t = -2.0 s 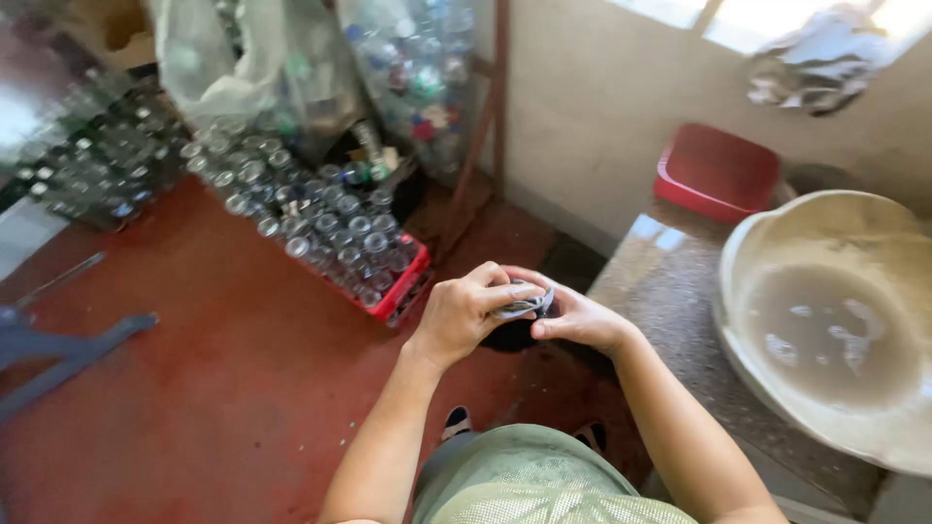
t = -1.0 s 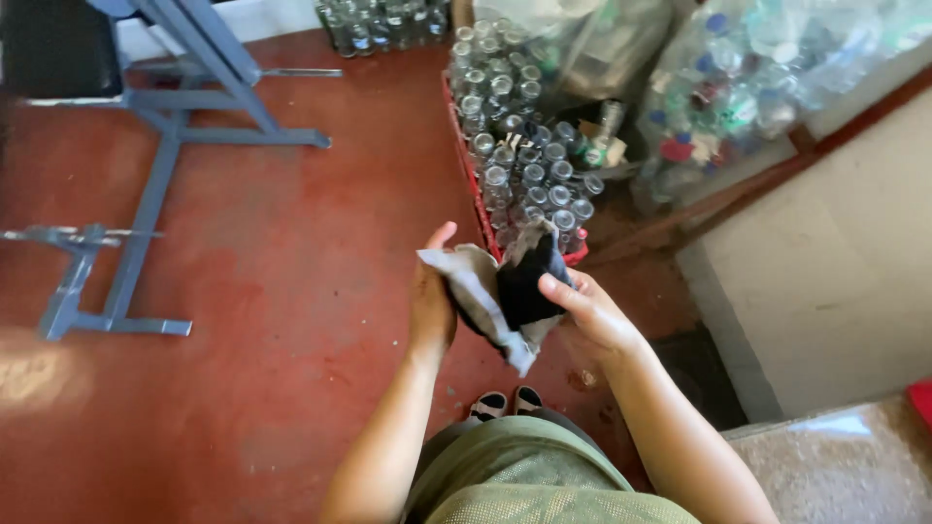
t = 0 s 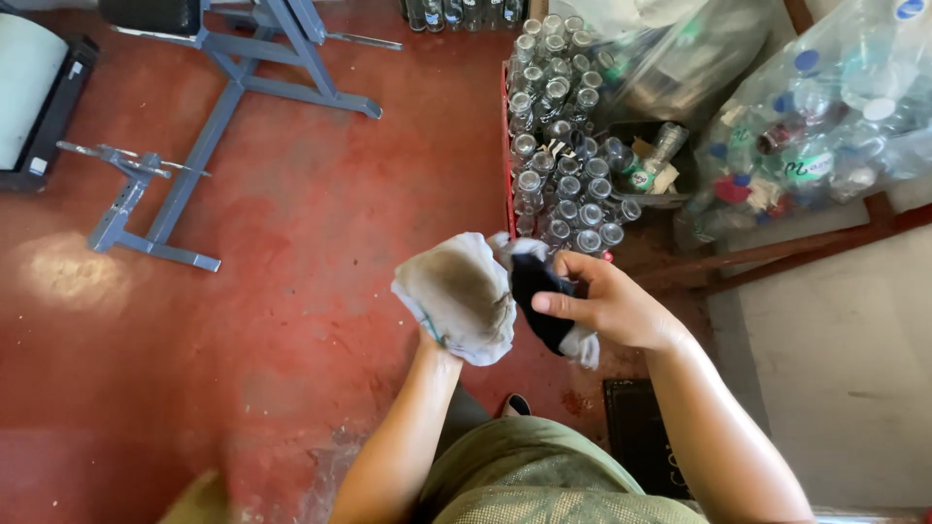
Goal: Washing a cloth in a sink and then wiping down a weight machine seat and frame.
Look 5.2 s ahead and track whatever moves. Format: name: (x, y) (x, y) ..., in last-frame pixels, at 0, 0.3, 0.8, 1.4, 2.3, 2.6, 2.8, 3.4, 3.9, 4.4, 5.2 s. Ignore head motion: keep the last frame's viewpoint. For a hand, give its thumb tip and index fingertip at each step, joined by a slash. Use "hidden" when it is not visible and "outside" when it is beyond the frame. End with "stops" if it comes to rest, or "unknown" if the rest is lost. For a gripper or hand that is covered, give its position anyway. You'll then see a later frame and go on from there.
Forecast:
grey and black cloth: (456, 297) (429, 247) (349, 162) (315, 13) outside outside outside outside outside outside outside
grey and black cloth: (545, 298) (495, 245) (387, 151) (337, 3) outside outside outside outside outside outside outside
left hand: (493, 249)/(482, 223) (480, 203)/(468, 183) (368, 135)/(365, 125) (325, 2)/outside outside outside outside outside outside outside outside
right hand: (535, 311)/(560, 303) (490, 234)/(510, 227) (400, 147)/(415, 128) (398, 3)/(400, 31) outside outside outside outside outside outside outside

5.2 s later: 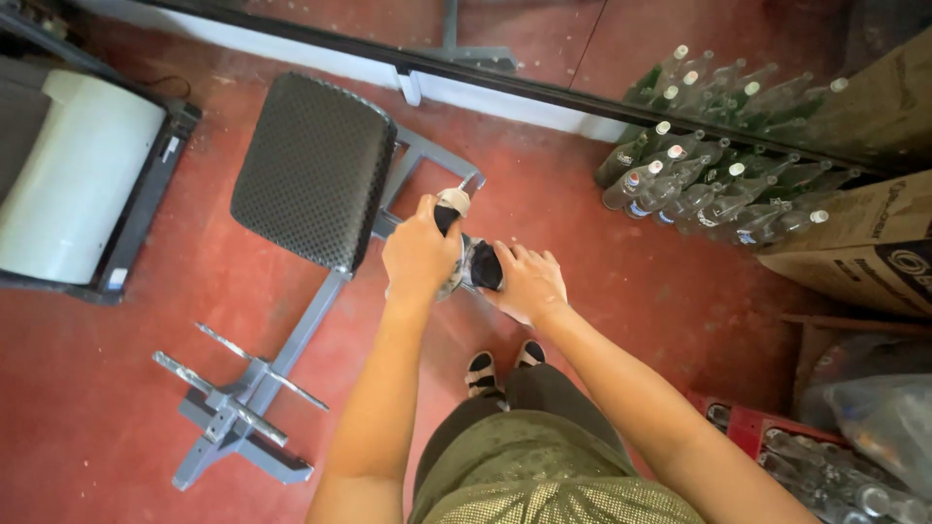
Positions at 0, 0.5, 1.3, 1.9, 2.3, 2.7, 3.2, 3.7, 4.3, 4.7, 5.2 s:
grey and black cloth: (450, 221) (444, 242) (431, 242) (437, 231) (462, 209) (479, 181) (481, 157) (414, 261) (446, 232) (445, 222) (463, 203)
grey and black cloth: (485, 265) (487, 264) (487, 266) (491, 256) (512, 235) (520, 231) (513, 226) (472, 164) (474, 152) (471, 136) (483, 128)
left hand: (458, 227)/(439, 211) (470, 231)/(448, 201) (457, 245)/(442, 195) (458, 239)/(447, 196) (481, 215)/(463, 173) (484, 204)/(478, 153) (497, 115)/(517, 130) (414, 230)/(428, 238) (457, 188)/(458, 162) (475, 194)/(471, 163) (484, 159)/(495, 148)
right hand: (481, 293)/(496, 244) (485, 297)/(495, 242) (481, 296)/(489, 242) (491, 284)/(497, 232) (510, 263)/(516, 212) (515, 257)/(523, 208) (508, 248)/(524, 204) (459, 214)/(480, 139) (465, 191)/(491, 130) (455, 169)/(493, 118) (458, 149)/(501, 112)

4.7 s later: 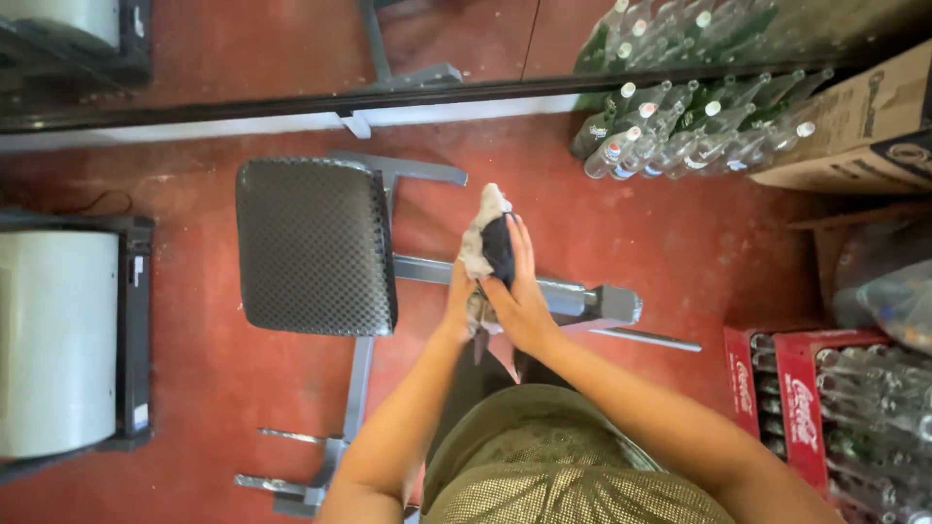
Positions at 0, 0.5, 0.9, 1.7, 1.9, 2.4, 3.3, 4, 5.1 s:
grey and black cloth: (478, 309) (480, 268) (473, 307) (519, 237) (515, 219) (518, 219) (519, 223) (642, 235) (634, 272)
grey and black cloth: (489, 240) (489, 212) (507, 219) (579, 289) (570, 278) (564, 278) (611, 280) (687, 310) (595, 286)
left hand: (498, 272)/(481, 237) (486, 219)/(491, 201) (471, 284)/(498, 301) (518, 229)/(535, 223) (507, 201)/(520, 217) (517, 200)/(508, 222) (517, 203)/(507, 225) (655, 282)/(680, 230) (665, 290)/(636, 251)
right hand: (485, 279)/(506, 214) (472, 243)/(502, 188) (506, 210)/(506, 219) (513, 325)/(537, 272) (507, 320)/(522, 271) (566, 286)/(573, 252) (627, 280)/(623, 296) (708, 317)/(691, 298) (589, 282)/(580, 301)

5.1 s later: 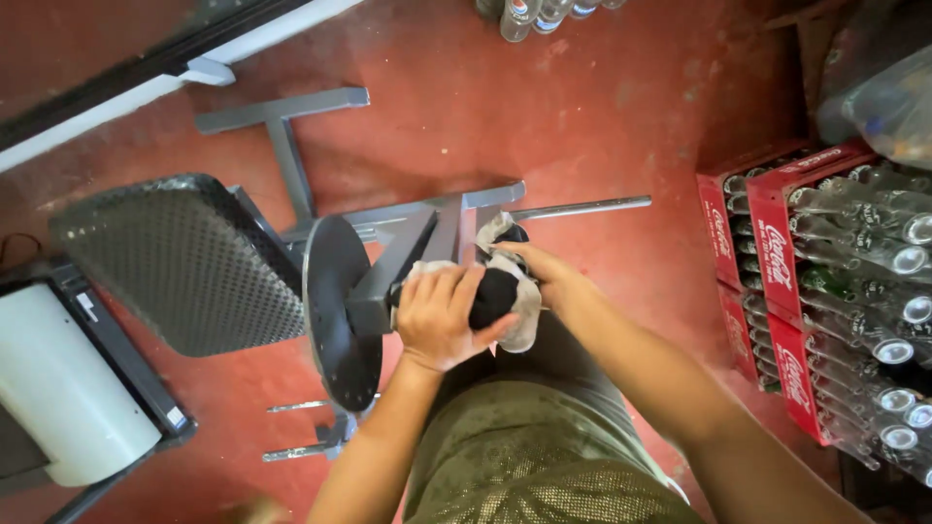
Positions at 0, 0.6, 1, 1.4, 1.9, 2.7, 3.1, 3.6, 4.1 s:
grey and black cloth: (481, 301) (477, 288) (472, 298) (476, 311) (432, 316) (404, 324) (408, 314) (420, 266) (412, 276)
grey and black cloth: (504, 239) (492, 207) (495, 209) (503, 235) (531, 273) (473, 305) (448, 258) (432, 228) (423, 238)
left hand: (519, 318)/(483, 265) (512, 307)/(481, 261) (503, 308)/(473, 270) (504, 327)/(473, 276) (431, 309)/(414, 274) (360, 309)/(381, 311) (401, 317)/(403, 298) (433, 260)/(413, 254) (426, 269)/(410, 265)
right hand: (491, 244)/(496, 255) (483, 216)/(488, 223) (489, 218)/(490, 225) (495, 251)/(499, 256) (531, 291)/(536, 261) (433, 287)/(460, 248) (453, 252)/(443, 243) (431, 229)/(428, 219) (454, 263)/(432, 245)

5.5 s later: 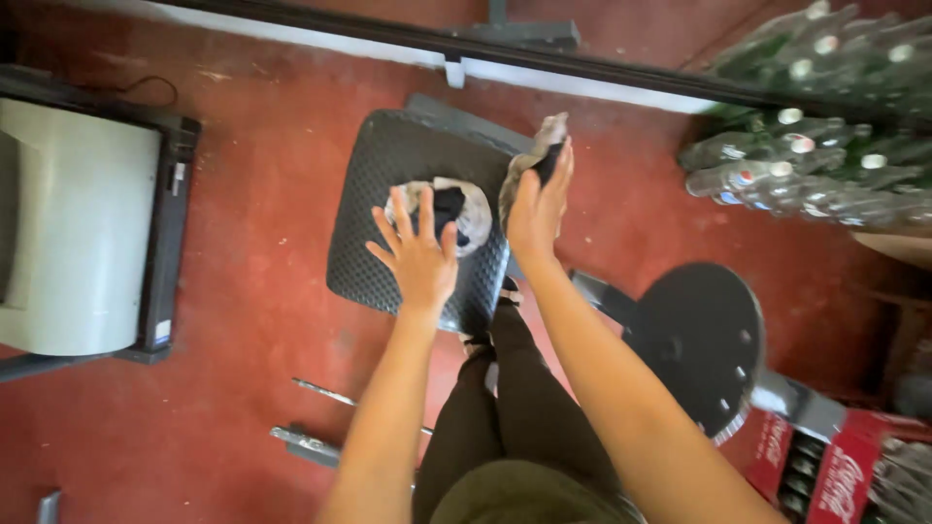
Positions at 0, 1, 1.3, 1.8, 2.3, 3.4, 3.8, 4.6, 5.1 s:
grey and black cloth: (443, 214) (416, 110) (427, 117) (434, 123) (402, 145) (394, 133) (403, 142) (395, 134) (400, 121)
grey and black cloth: (534, 167) (484, 152) (488, 150) (481, 153) (452, 171) (466, 171) stops
left hand: (452, 225)/(427, 192) (455, 109)/(442, 101) (463, 98)/(449, 102) (461, 99)/(454, 119) (428, 125)/(422, 140) (427, 113)/(419, 121) (441, 124)/(436, 143) (442, 123)/(431, 130) (440, 118)/(438, 118)
right hand: (529, 174)/(564, 140) (502, 126)/(512, 136) (509, 124)/(517, 140) (506, 126)/(509, 139) (471, 142)/(478, 154) (491, 147)/(489, 162) stops

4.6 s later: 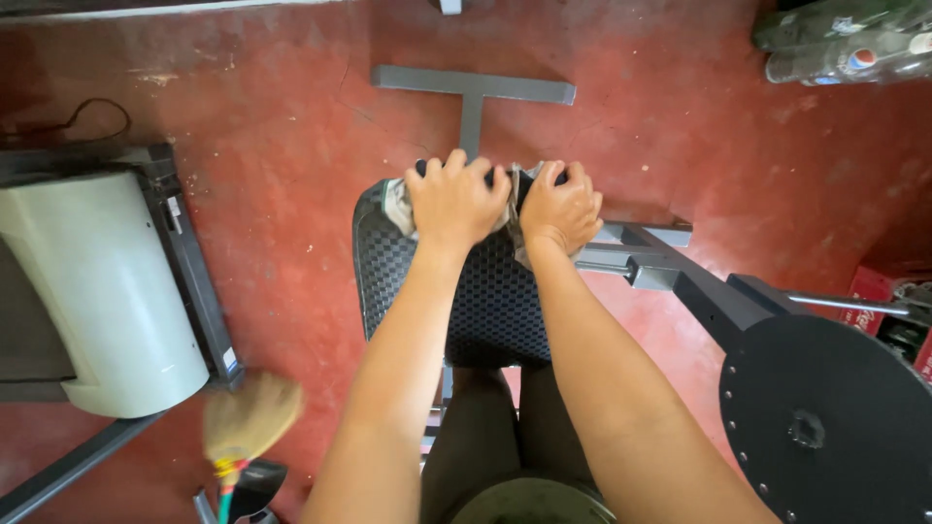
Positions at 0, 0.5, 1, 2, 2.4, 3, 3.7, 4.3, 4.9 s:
grey and black cloth: (440, 195) (446, 185) (459, 186) (472, 183) (471, 184) (469, 180) (469, 181) (459, 186) (464, 188)
grey and black cloth: (532, 201) (533, 203) (548, 220) (549, 280) (556, 259) (542, 327) (546, 337) (544, 205) (542, 206)
left hand: (499, 168)/(483, 176) (498, 168)/(494, 167) (511, 178)/(506, 163) (521, 174)/(514, 161) (521, 172)/(513, 159) (517, 171)/(511, 159) (520, 172)/(513, 160) (508, 175)/(503, 158) (507, 175)/(506, 158)
right hand: (559, 164)/(560, 177) (560, 165)/(562, 180) (523, 213)/(579, 178) (527, 288)/(583, 263) (548, 247)/(588, 229) (532, 317)/(570, 294) (541, 333)/(571, 314) (533, 207)/(565, 175) (533, 203)/(565, 174)

